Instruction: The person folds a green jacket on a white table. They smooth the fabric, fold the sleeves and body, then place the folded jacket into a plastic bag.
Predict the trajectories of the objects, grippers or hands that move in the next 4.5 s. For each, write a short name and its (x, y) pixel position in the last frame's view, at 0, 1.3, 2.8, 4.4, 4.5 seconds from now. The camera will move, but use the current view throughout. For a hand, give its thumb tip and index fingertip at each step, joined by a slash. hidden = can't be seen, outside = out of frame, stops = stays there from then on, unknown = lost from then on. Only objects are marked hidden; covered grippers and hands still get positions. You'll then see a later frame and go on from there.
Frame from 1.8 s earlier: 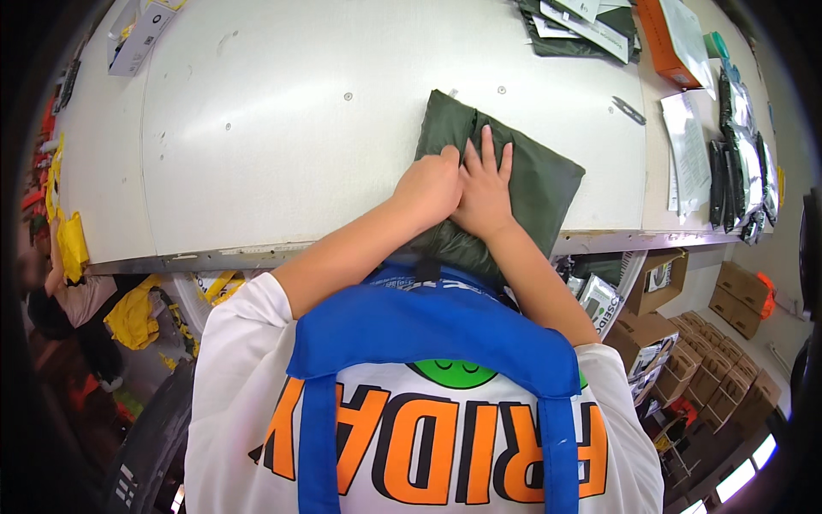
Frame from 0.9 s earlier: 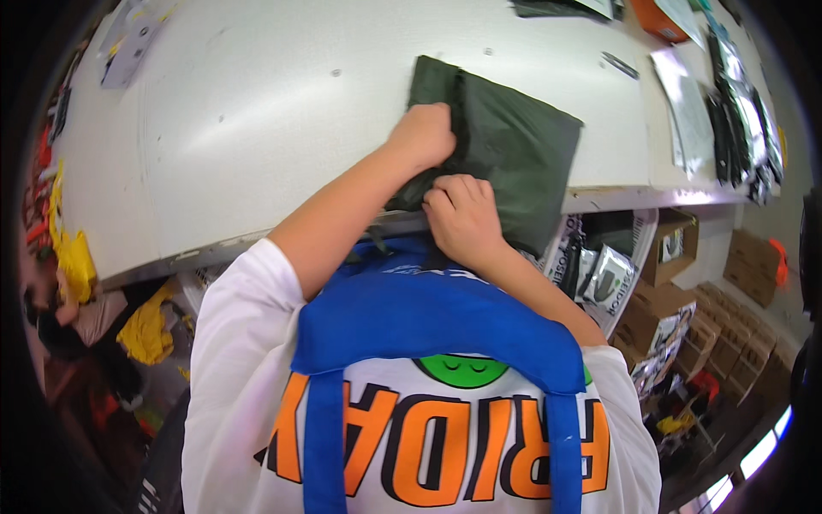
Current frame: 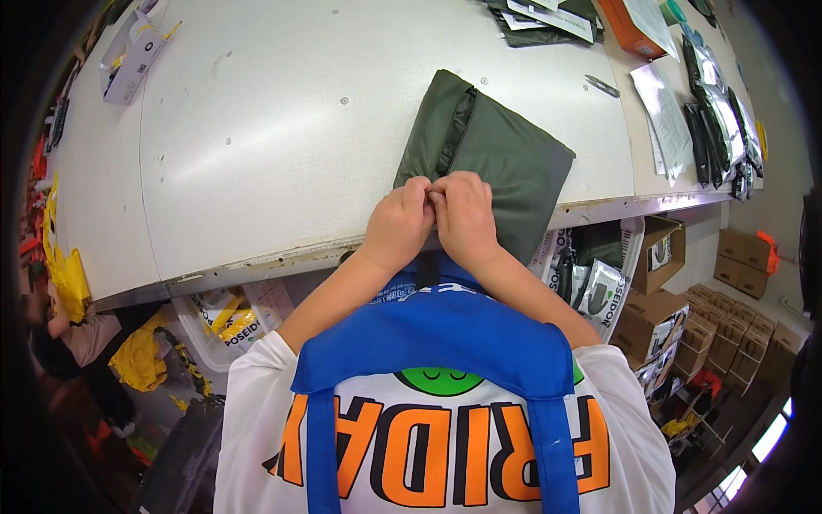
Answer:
green zip pouch with printed front: (485, 167) (478, 159) (644, 294) hidden hidden
left hand: (429, 203)/(426, 185) (424, 217)/(412, 218) (568, 293)/(583, 263) (448, 385)/(453, 388) (440, 392)/(444, 393)
right hand: (436, 196)/(439, 190) (453, 99)/(462, 90) (664, 344)/(658, 324) (314, 220)/(282, 206) (309, 259)/(276, 250)

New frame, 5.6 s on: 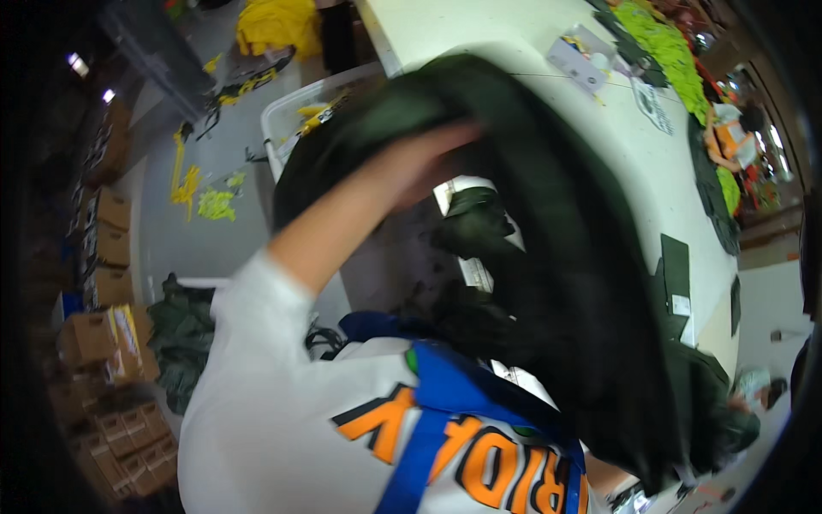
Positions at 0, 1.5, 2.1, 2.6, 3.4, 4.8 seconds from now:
dark green rain jacket: (565, 257) (585, 190) (581, 211) (620, 253) (637, 241) (578, 265)
left hand: (453, 139)/(488, 129) (595, 74)/(594, 83) (526, 10)/(524, 13) (664, 217)/(686, 202) (590, 206)/(599, 204) (460, 272)/(475, 293)
right hand: (649, 364)/(649, 336) (565, 369)/(583, 356) (560, 335)/(568, 323) (583, 323)/(577, 314) (672, 280)/(676, 283) (521, 285)/(548, 275)

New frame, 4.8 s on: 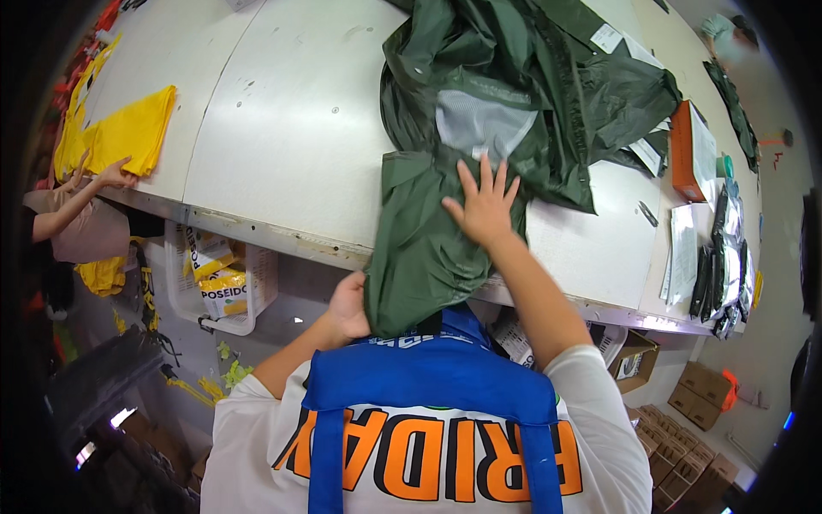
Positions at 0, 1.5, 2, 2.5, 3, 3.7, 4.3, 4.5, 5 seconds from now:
dark green rain jacket: (482, 128) (487, 146) (498, 155) (491, 170) (498, 169) (496, 171) (498, 164) (494, 162) (487, 172)
small metal thread snips: (649, 213) (649, 213) (649, 213) (649, 213) (649, 213) (649, 213) (649, 213) (649, 213) (634, 225)
left hand: (377, 271)/(408, 271) (389, 239)/(394, 216) (383, 223)/(384, 216) (366, 224)/(366, 214) (479, 277)/(496, 239) (440, 279)/(463, 264) (468, 230)/(472, 208) (469, 240)/(470, 226) (478, 244)/(472, 234)
right hand: (448, 199)/(464, 162) (556, 282)/(553, 271) (522, 259)/(543, 236) (472, 305)/(485, 280) (439, 310)/(469, 268) (476, 290)/(475, 262) (559, 272)/(563, 258) (634, 243)/(646, 228) (622, 234)/(624, 224)

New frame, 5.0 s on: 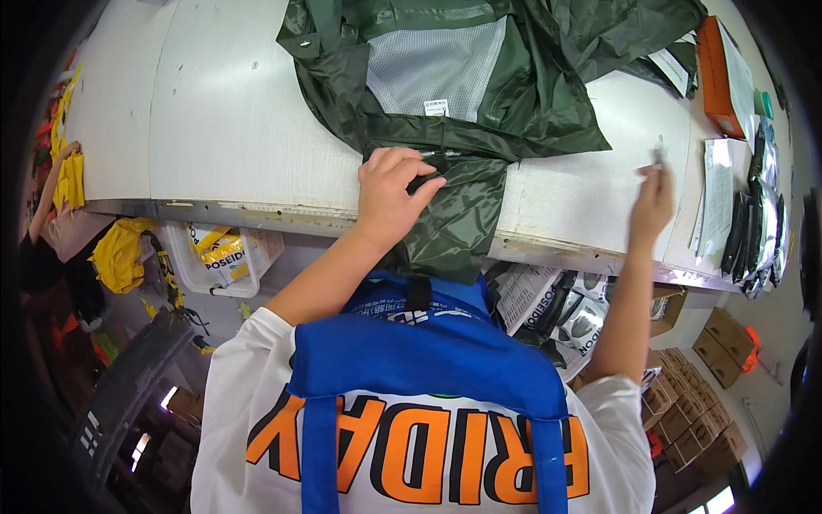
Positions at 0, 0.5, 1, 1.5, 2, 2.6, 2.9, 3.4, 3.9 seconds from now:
small metal thread snips: (659, 157) (470, 148) (470, 151) (494, 137) (464, 169) (599, 193) (613, 203) stops
left hand: (438, 184)/(428, 172) (435, 187)/(432, 164) (433, 179)/(436, 144) (434, 177)/(427, 165) (431, 178)/(429, 171) (424, 164)/(432, 148) (420, 161)/(436, 152) (430, 241)/(443, 212) (402, 227)/(415, 209)
right hand: (644, 168)/(645, 154) (453, 154)/(453, 152) (452, 155)/(453, 155) (478, 140)/(476, 147) (461, 171)/(474, 168) (575, 200)/(605, 188) (472, 258)/(449, 238) (467, 201)/(483, 182) (465, 151)/(473, 152)

